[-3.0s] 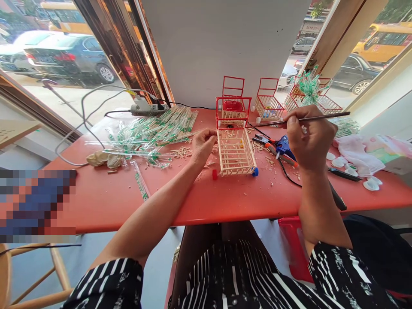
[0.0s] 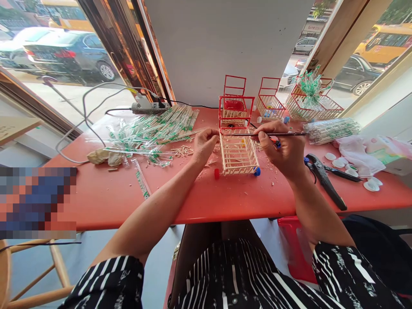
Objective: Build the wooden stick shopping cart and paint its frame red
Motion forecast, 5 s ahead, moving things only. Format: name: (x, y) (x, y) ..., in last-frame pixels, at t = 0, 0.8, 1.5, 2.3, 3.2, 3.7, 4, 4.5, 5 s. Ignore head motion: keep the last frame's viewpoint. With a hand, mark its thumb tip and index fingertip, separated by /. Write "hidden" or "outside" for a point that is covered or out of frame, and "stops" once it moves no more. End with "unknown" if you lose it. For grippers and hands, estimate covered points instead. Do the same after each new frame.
long thin dark paintbrush: (265, 134) (264, 136) (269, 137) (277, 78) (254, 87) (263, 84) (296, 67) (275, 125) (265, 130)
right hand: (260, 133)/(254, 136) (263, 134)/(256, 136) (264, 134)/(257, 140) (278, 76)/(273, 77) (252, 89)/(249, 90) (261, 82)/(258, 85) (298, 63)/(291, 64) (274, 122)/(265, 125) (264, 129)/(255, 131)

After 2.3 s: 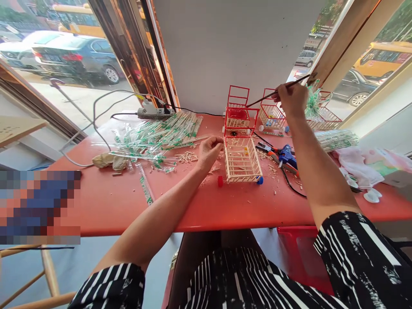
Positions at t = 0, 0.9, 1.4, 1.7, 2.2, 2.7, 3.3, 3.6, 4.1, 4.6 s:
long thin dark paintbrush: (278, 91) (256, 98) (265, 96) (297, 84) (279, 137) (268, 141) (269, 146) (269, 145) (268, 145) (266, 149)
right hand: (279, 90)/(275, 90) (254, 100)/(251, 100) (263, 94)/(260, 96) (299, 81)/(293, 81) (277, 135)/(268, 137) (267, 141)/(258, 142) (266, 145)/(257, 145) (265, 145)/(257, 145) (266, 145)/(257, 145) (262, 148)/(255, 149)

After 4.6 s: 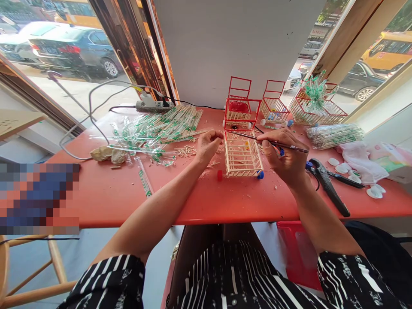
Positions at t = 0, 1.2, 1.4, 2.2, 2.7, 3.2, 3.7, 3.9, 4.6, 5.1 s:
long thin dark paintbrush: (268, 142) (275, 150) (277, 154) (293, 166) (281, 134) (273, 118) (271, 122) (274, 126) (282, 140) (282, 141)
right hand: (264, 141)/(256, 142) (270, 148)/(263, 151) (271, 152)/(264, 155) (271, 160)/(261, 164) (275, 124)/(272, 135) (265, 112)/(263, 121) (263, 116)/(260, 125) (265, 120)/(262, 129) (281, 131)/(276, 141) (278, 137)/(271, 142)

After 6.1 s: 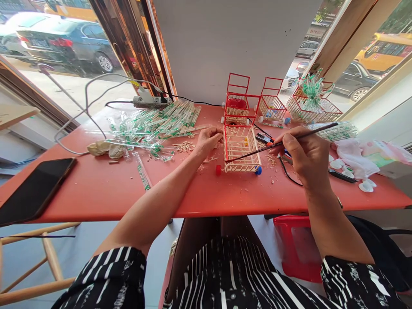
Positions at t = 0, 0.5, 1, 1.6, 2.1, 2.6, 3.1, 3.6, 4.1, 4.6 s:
long thin dark paintbrush: (281, 143) (282, 143) (289, 146) (301, 148) (290, 149) (293, 151) (308, 156) (335, 156) (331, 156) (335, 157)
right hand: (282, 134)/(274, 143) (282, 134)/(276, 142) (287, 136)/(281, 144) (296, 139)/(289, 148) (286, 138)/(281, 148) (288, 143)/(280, 150) (305, 147)/(298, 153) (330, 148)/(320, 153) (325, 149)/(317, 154) (329, 148)/(318, 154)

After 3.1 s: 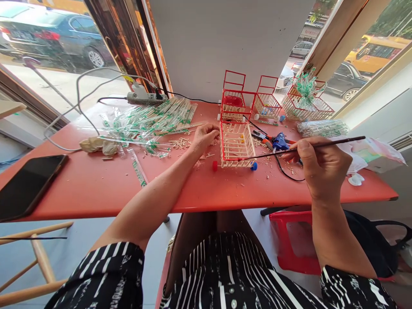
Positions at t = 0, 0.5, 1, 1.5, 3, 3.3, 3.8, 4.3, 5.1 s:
long thin dark paintbrush: (300, 149) (325, 150) (321, 150) (325, 150) (280, 116) (272, 116) (270, 121) (272, 121) (281, 119)
right hand: (297, 141)/(291, 147) (320, 141)/(312, 147) (316, 143)/(308, 147) (319, 142)/(310, 147) (282, 108)/(275, 118) (272, 110)/(263, 117) (270, 119)/(260, 122) (275, 119)/(265, 121) (283, 112)/(271, 119)

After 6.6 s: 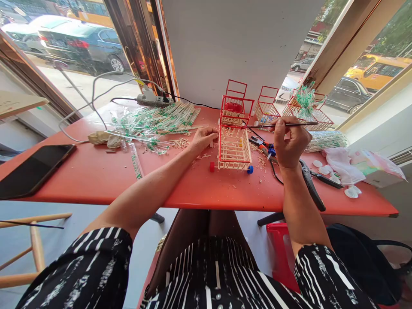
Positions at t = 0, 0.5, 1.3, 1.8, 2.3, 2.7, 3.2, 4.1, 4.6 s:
long thin dark paintbrush: (282, 125) (264, 128) (275, 123) (259, 118) (255, 125) (257, 130) (255, 124) (259, 127) (261, 126)
left hand: (219, 136)/(218, 137) (219, 136)/(219, 137) (219, 136)/(219, 137) (217, 136)/(220, 137) (217, 136)/(220, 137) (218, 136)/(220, 137) (218, 136)/(220, 137) (217, 134)/(220, 135) (199, 120)/(202, 124)
right hand: (281, 120)/(270, 125) (268, 128)/(258, 127) (283, 120)/(271, 122) (265, 128)/(260, 118) (259, 130)/(252, 124) (259, 132)/(250, 128) (260, 129)/(253, 122) (261, 128)/(252, 126) (266, 128)/(256, 123)

